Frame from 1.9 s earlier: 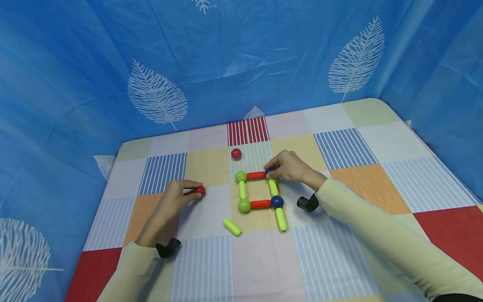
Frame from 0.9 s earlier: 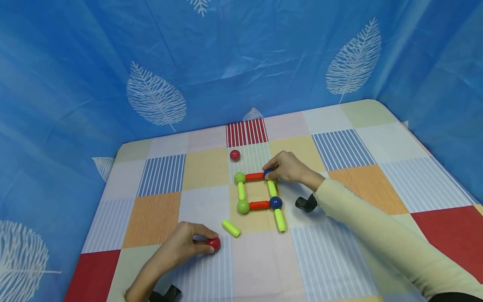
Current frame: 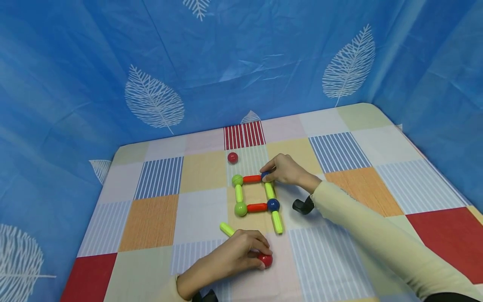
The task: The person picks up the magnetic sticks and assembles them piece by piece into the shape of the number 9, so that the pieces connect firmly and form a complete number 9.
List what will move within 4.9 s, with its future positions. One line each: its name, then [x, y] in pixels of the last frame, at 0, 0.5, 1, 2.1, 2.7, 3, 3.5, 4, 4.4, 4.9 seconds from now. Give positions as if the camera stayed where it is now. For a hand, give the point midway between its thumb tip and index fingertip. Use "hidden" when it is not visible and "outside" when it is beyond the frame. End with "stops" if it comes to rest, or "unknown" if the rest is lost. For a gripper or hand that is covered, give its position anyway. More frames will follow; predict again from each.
red magnetic ball: [265, 260] [283, 248] [282, 242] stops
yellow-green magnetic stick: [228, 231] [228, 231] [228, 231] [228, 231] [228, 231] [229, 230] [225, 234] [249, 247] [259, 243] [263, 242]
left hand: [271, 263] [288, 251] [288, 245] [287, 244] [248, 238] [233, 236] [232, 238] [256, 251] [266, 246] [270, 246]

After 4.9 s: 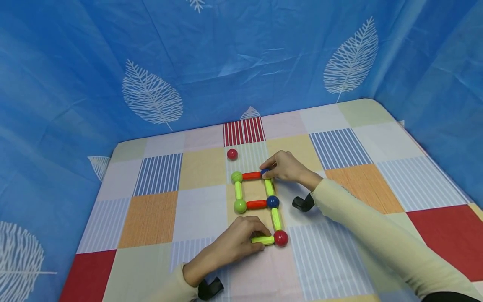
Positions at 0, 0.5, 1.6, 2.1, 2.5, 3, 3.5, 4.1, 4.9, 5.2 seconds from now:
red magnetic ball: [232, 154] [232, 154] [232, 154] [232, 154] [232, 154] [233, 154] [233, 155] [214, 161] [193, 194] [198, 208]
left hand: [270, 244] [268, 243] [267, 244] [262, 222] [247, 168] [242, 150] [238, 153] [217, 159] [197, 194] [203, 210]

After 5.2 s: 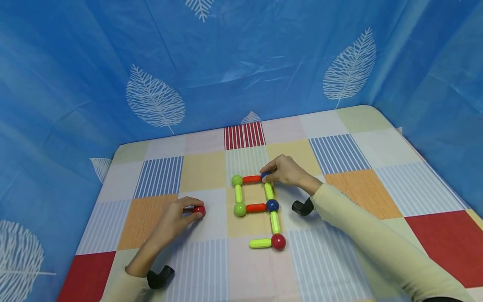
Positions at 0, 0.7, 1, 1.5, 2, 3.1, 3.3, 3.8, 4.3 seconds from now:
red magnetic ball: [199, 211] [232, 237] [238, 241] [243, 242] stops
left hand: [204, 212] [238, 239] [244, 242] [250, 244] stops
right hand: [263, 177] [263, 177] [263, 177] [263, 177] [263, 177] [257, 226] [257, 238] [256, 244] [257, 244]

